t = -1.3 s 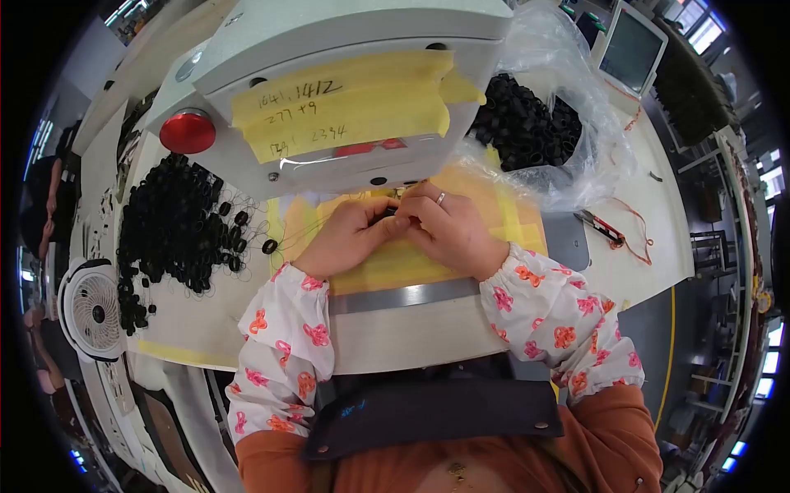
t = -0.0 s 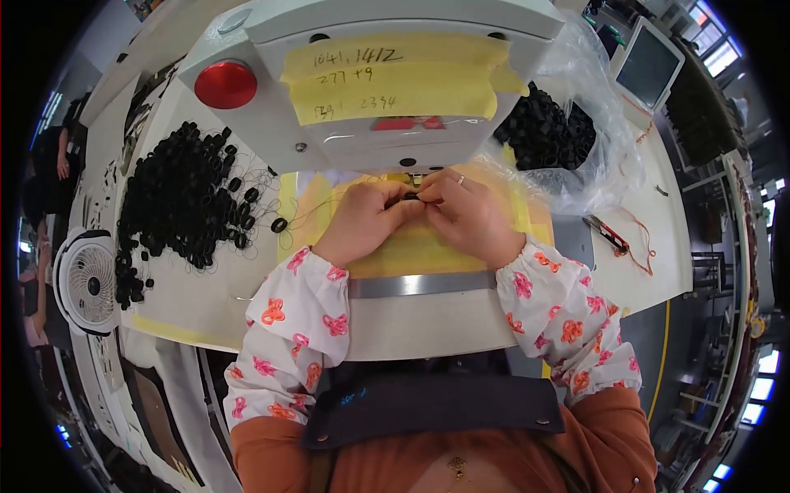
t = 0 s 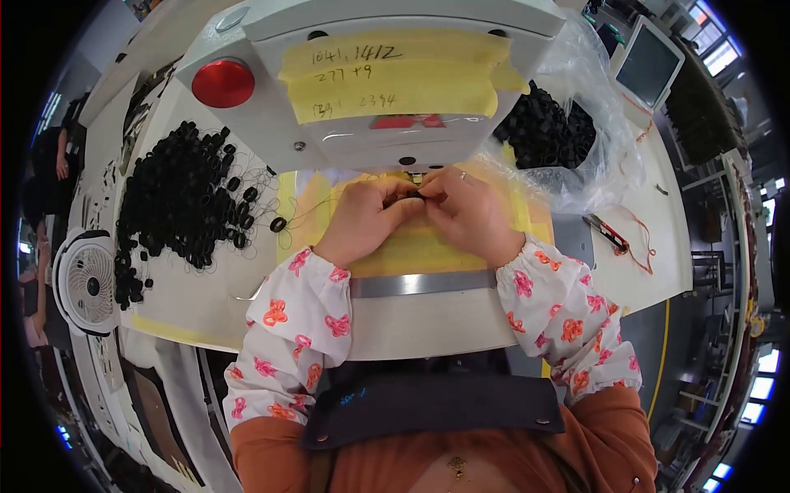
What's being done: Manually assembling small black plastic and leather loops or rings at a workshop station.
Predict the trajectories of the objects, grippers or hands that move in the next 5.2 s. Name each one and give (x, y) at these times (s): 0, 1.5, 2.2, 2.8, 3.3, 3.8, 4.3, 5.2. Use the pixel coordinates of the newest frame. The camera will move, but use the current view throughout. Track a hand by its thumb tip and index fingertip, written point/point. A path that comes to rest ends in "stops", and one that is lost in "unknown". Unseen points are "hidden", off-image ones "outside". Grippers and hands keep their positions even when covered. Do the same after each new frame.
small black leather loop: (413, 194) (418, 176) (424, 171) (347, 205) (347, 205) (347, 205) hidden hidden
small black leather loop: hidden hidden hidden hidden (419, 256) (419, 194) (418, 178) (420, 176)
left hand: (415, 204)/(413, 195) (405, 179)/(400, 176) (408, 177)/(402, 176) (429, 212)/(429, 207) (427, 192)/(428, 192) (413, 205)/(414, 188) (408, 187)/(400, 181) (407, 178)/(394, 177)
right hand: (428, 201)/(429, 188) (433, 176)/(440, 175) (437, 173)/(443, 173) (441, 182)/(450, 177) (434, 241)/(435, 232) (426, 195)/(434, 190) (431, 182)/(436, 179) (436, 177)/(442, 173)

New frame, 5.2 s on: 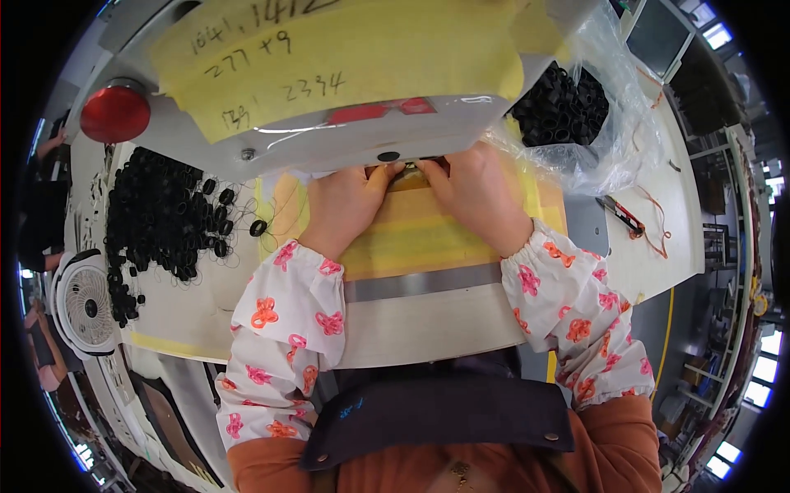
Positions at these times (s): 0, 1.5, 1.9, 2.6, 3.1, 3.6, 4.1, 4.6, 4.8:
small black leather loop: (409, 161) (291, 202) (303, 196) stops
small black leather loop: hidden hidden hidden (433, 168) (436, 172) (427, 176) (418, 179) (410, 182) (402, 164)
left hand: (397, 161)/(383, 160) (273, 185)/(263, 199) (378, 182)/(369, 159) (388, 164)/(386, 162) (403, 178)/(402, 176) (435, 195)/(411, 190) (418, 184)/(408, 179) (408, 189)/(402, 174) (396, 172)/(390, 162)
right hand: (429, 159)/(435, 154) (436, 135)/(446, 133) (470, 91)/(468, 85) (429, 180)/(439, 162) (440, 177)/(427, 164) (440, 195)/(431, 181) (427, 189)/(426, 180) (422, 187)/(427, 173) (416, 174)/(423, 162)

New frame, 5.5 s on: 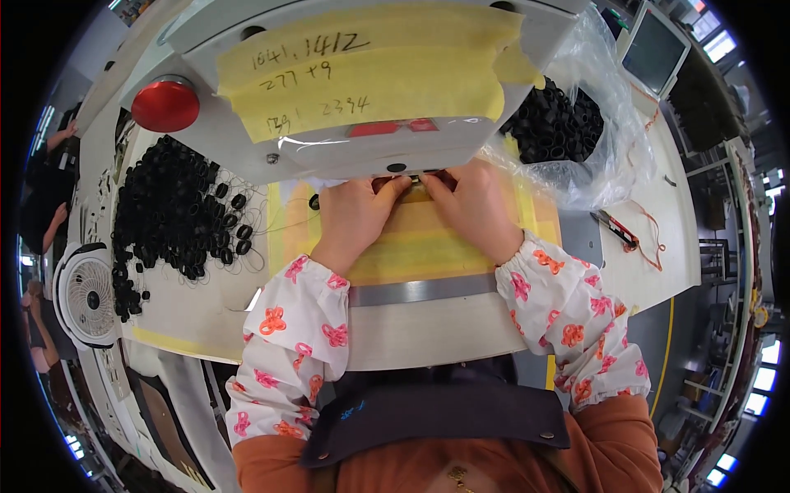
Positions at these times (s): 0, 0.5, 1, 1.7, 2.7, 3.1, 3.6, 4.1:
small black leather loop: (415, 177) (414, 177) (417, 167) hidden hidden (333, 197) (333, 197) hidden
small black leather loop: hidden hidden hidden hidden (444, 225) (440, 197) (412, 180) (416, 184)
left hand: (403, 180)/(395, 175) (404, 180)/(393, 174) (401, 172)/(393, 170) (412, 199)/(413, 192) (422, 204)/(413, 211) (429, 210)/(427, 195) (407, 189)/(397, 187) (403, 184)/(393, 175)
right hand: (430, 178)/(432, 172) (433, 177)/(437, 175) (434, 168)/(438, 166) (438, 165)/(447, 161) (439, 238)/(436, 224) (442, 199)/(446, 196) (428, 183)/(435, 178) (432, 180)/(436, 176)

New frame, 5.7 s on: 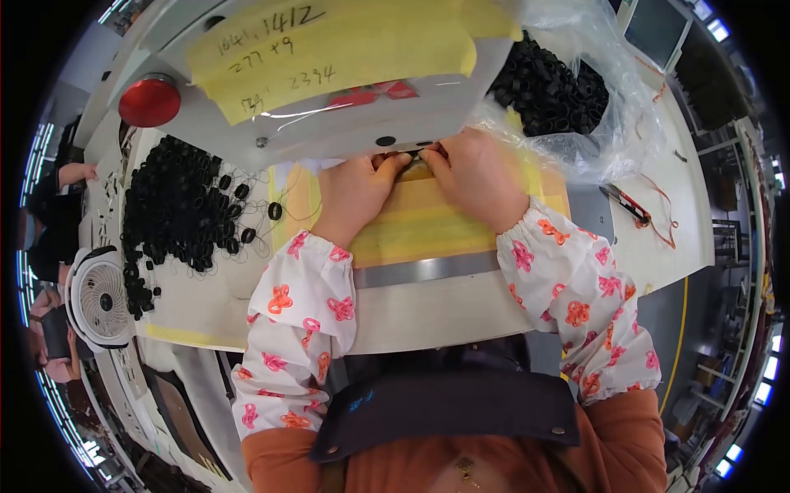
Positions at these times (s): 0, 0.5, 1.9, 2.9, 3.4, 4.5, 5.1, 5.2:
small black leather loop: hidden (265, 197) (256, 167) (256, 167) (256, 167) (256, 167) hidden hidden
small black leather loop: (413, 153) (336, 189) (267, 206) stops
small black leather loop: hidden hidden (440, 164) (411, 171) (424, 167) (414, 177) (414, 169) (413, 164)
left hand: (403, 158)/(394, 157) (328, 180)/(314, 201) (409, 152)/(404, 151) (352, 176)/(347, 168) (396, 160)/(383, 163) (405, 177)/(407, 175) (413, 180)/(404, 170) (406, 175)/(397, 164)
right hand: (428, 154)/(436, 148) (429, 147)/(442, 147) (443, 166)/(446, 160) (415, 178)/(417, 163) (427, 179)/(429, 165) (421, 185)/(422, 175) (429, 177)/(427, 166) (426, 174)/(427, 161)

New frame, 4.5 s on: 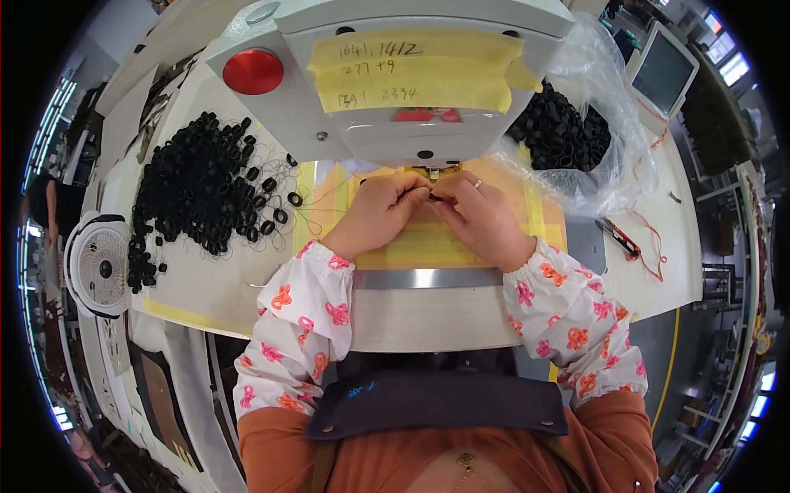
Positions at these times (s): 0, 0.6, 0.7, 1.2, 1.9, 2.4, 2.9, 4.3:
small black leather loop: (433, 195) (434, 188) (434, 184) (430, 173) (429, 173) (431, 170) (427, 168) (304, 198)
left hand: (427, 193)/(428, 192) (433, 197)/(425, 187) (427, 191)/(420, 181) (425, 176)/(417, 174) (420, 176)/(414, 173) (420, 176)/(403, 176) (418, 174)/(404, 175) (442, 194)/(434, 195)
right hand: (441, 202)/(443, 193) (447, 197)/(448, 186) (445, 193)/(448, 181) (448, 177)/(451, 174) (447, 176)/(451, 175) (449, 174)/(457, 173) (443, 174)/(451, 169) (467, 202)/(463, 195)

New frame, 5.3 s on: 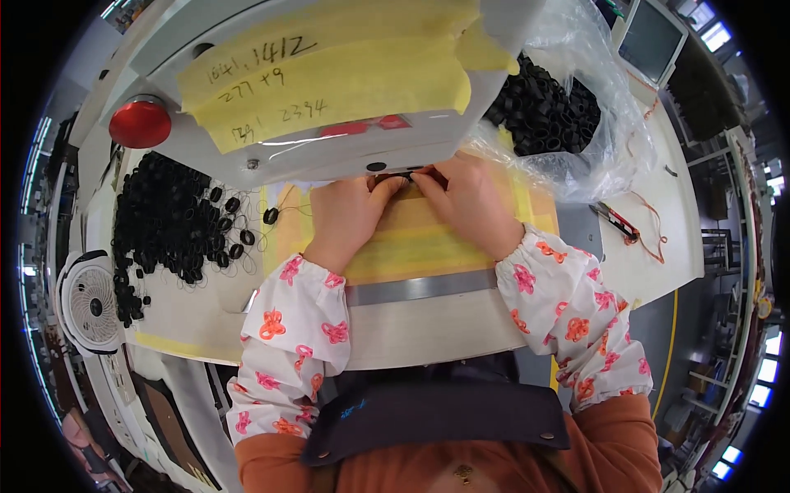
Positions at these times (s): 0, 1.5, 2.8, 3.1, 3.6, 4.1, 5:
small black leather loop: (406, 176) (408, 177) hidden hidden (334, 189) stops
small black leather loop: hidden hidden hidden hidden (430, 183) (432, 193) (423, 201)
left hand: (396, 182)/(386, 180) (389, 178)/(386, 174) (374, 191)/(368, 175) (392, 172)/(378, 174) (399, 184)/(394, 179) (401, 203)/(406, 196) (415, 209)/(407, 206)
right hand: (420, 176)/(428, 172) (423, 174)/(429, 170) (472, 112)/(472, 107) (480, 116)/(480, 106) (433, 183)/(432, 173) (434, 197)/(434, 174) (430, 201)/(422, 179)

